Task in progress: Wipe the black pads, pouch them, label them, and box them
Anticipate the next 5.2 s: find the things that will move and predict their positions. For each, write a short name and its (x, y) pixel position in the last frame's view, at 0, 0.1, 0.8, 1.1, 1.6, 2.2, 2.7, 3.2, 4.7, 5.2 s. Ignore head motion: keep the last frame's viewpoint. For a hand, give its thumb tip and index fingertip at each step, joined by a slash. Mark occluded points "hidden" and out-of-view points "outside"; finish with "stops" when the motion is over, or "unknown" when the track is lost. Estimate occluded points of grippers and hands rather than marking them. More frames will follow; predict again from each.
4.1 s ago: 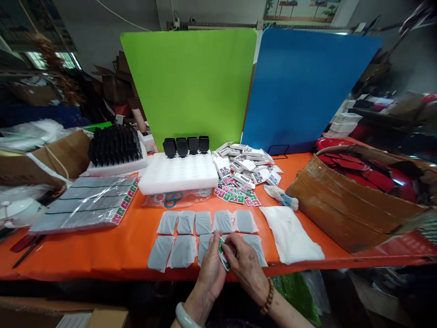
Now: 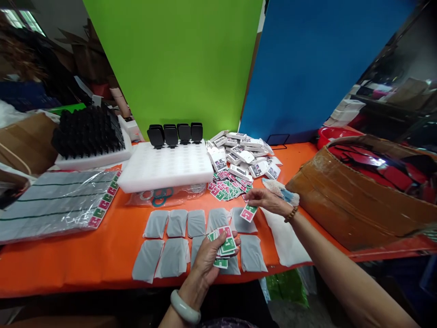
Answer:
stack of pink and green labels: (223, 246) (223, 251) (219, 255) (202, 260) (189, 262) (171, 269) (160, 276) (151, 282) (135, 299) (127, 313)
pink and green label: (249, 212) (248, 219) (245, 224) stops
pink and green label: hidden hidden (226, 244) (224, 224) hidden hidden (220, 224) stops
pink and green label: hidden hidden hidden hidden (200, 253) (197, 226) stops
pink and green label: hidden hidden hidden hidden hidden (180, 259) (183, 252) (176, 228) stops
pink and green label: hidden hidden hidden hidden hidden hidden hidden (165, 269) (157, 227) (157, 227)
left hand: (231, 232)/(231, 232) (231, 236)/(231, 237) (230, 245)/(225, 238) (209, 245)/(210, 242) (198, 250)/(198, 246) (176, 254)/(179, 251) (170, 256)/(174, 253) (158, 263)/(160, 260) (146, 276)/(154, 268) (141, 287)/(144, 285)
right hand: (248, 203)/(246, 202) (245, 209)/(243, 208) (227, 240)/(231, 238) (223, 218)/(229, 219) (208, 229)/(211, 225) (197, 219)/(198, 218) (175, 242)/(184, 243) (177, 221)/(177, 219) (146, 274)/(158, 268) (145, 282)/(154, 271)

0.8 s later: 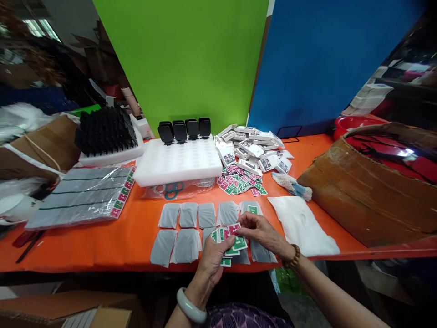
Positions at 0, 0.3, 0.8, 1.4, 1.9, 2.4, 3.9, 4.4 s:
stack of pink and green labels: (229, 244) (213, 248) (201, 249) (184, 255) (175, 260) (167, 266) (154, 279) (148, 291)
pink and green label: (236, 234) (233, 216) hidden hidden (229, 216) stops
pink and green label: hidden hidden (211, 242) (207, 218) stops
pink and green label: hidden hidden hidden (192, 247) (195, 240) (187, 219) stops
pink and green label: hidden hidden hidden hidden hidden (179, 256) (170, 218) (170, 218)
left hand: (239, 235)/(235, 228) (219, 234)/(220, 232) (209, 239)/(209, 236) (188, 242)/(192, 239) (184, 244)/(186, 242) (172, 249)/(174, 247) (163, 260)/(169, 254) (159, 269)/(161, 268)
right hand: (236, 230)/(240, 229) (233, 211)/(238, 211) (217, 220)/(220, 217) (207, 211)/(208, 210) (187, 231)/(195, 232) (188, 213)/(188, 211) (163, 258)/(173, 254) (162, 265)/(169, 256)

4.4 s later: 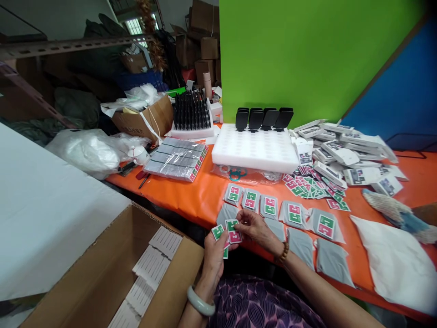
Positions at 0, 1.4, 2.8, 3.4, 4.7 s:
stack of pink and green labels: (221, 239) (231, 242) (261, 247) hidden hidden
pink and green label: (234, 231) (227, 212) stops
pink and green label: hidden hidden (260, 245) (306, 236) (298, 243)
pink and green label: hidden hidden hidden (282, 251) (349, 257)
left hand: (232, 227)/(229, 228) (236, 228)/(236, 230) (270, 232)/(265, 237) (281, 233)/(275, 235) (279, 221)/(271, 220)
right hand: (234, 225)/(239, 222) (250, 218)/(251, 215) (283, 225)/(284, 226) (312, 232)/(317, 237) (343, 253)/(341, 245)

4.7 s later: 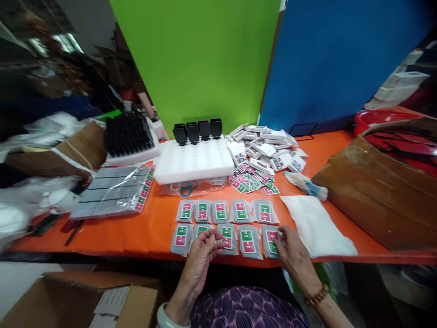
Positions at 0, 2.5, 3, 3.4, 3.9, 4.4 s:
stack of adhesive rings: hidden hidden hidden (203, 177) (200, 194) (233, 240)
right hand: (276, 237)/(275, 230) (201, 176)/(203, 168) (202, 176)/(205, 168) (202, 177)/(204, 170) (207, 183)/(206, 181) (233, 221)/(230, 225)

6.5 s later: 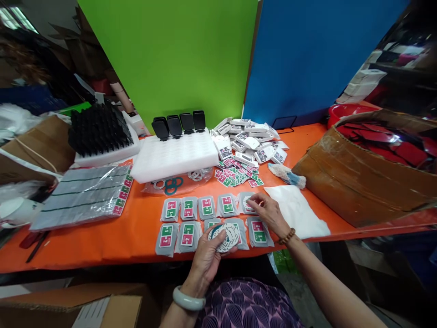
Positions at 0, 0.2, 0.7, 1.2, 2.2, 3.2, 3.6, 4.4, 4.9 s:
stack of adhesive rings: (226, 237) (222, 237) (213, 237) (205, 236) (188, 245) (177, 252) (174, 255) (164, 264) (165, 271)
white adhesive ring: hidden (226, 234) (227, 206) stops
white adhesive ring: hidden hidden hidden (212, 231) (207, 209) stops
white adhesive ring: hidden hidden hidden hidden (193, 240) (187, 212) stops
teal ring: hidden hidden hidden hidden hidden (181, 245) (181, 239) (169, 214) (170, 213)
left hand: (228, 231)/(221, 225) (225, 230)/(220, 225) (215, 228)/(213, 226) (209, 229)/(203, 225) (188, 234)/(187, 232) (173, 244)/(175, 242) (174, 241)/(176, 238) (161, 251)/(166, 251) (161, 258)/(168, 255)
right hand: (246, 203)/(248, 204) (230, 226)/(235, 227) (229, 200)/(232, 202) (213, 221)/(218, 222) (190, 233)/(197, 231) (186, 207)/(192, 204) (174, 232)/(181, 229) (168, 215)/(169, 215) (169, 247)/(176, 244)

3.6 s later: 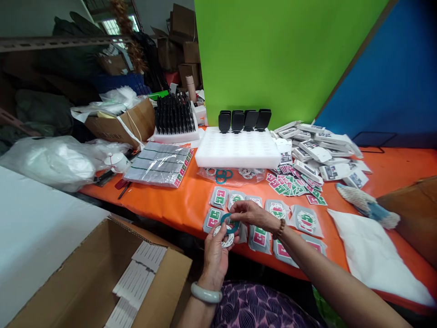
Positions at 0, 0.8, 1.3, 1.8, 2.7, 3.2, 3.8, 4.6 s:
stack of adhesive rings: (225, 234) (216, 238) (217, 245) (217, 252) (226, 255) (247, 254) (250, 253) (267, 256)
teal ring: (230, 223) (219, 197) stops
white adhesive ring: hidden hidden (221, 232) (215, 219) stops
white adhesive ring: hidden hidden hidden hidden hidden (250, 249) (262, 232) (263, 230)
left hand: (228, 223)/(227, 220) (216, 226)/(217, 228) (216, 232)/(219, 232) (215, 241)/(218, 241) (227, 243)/(227, 242) (250, 241)/(249, 241) (254, 242)/(254, 240) (274, 244)/(270, 243)
right hand: (230, 215)/(234, 214) (221, 198)/(221, 198) (223, 226)/(227, 225) (220, 213)/(219, 214) (238, 220)/(239, 222) (253, 241)/(258, 245) (270, 225)/(268, 226) (294, 235)/(297, 240)

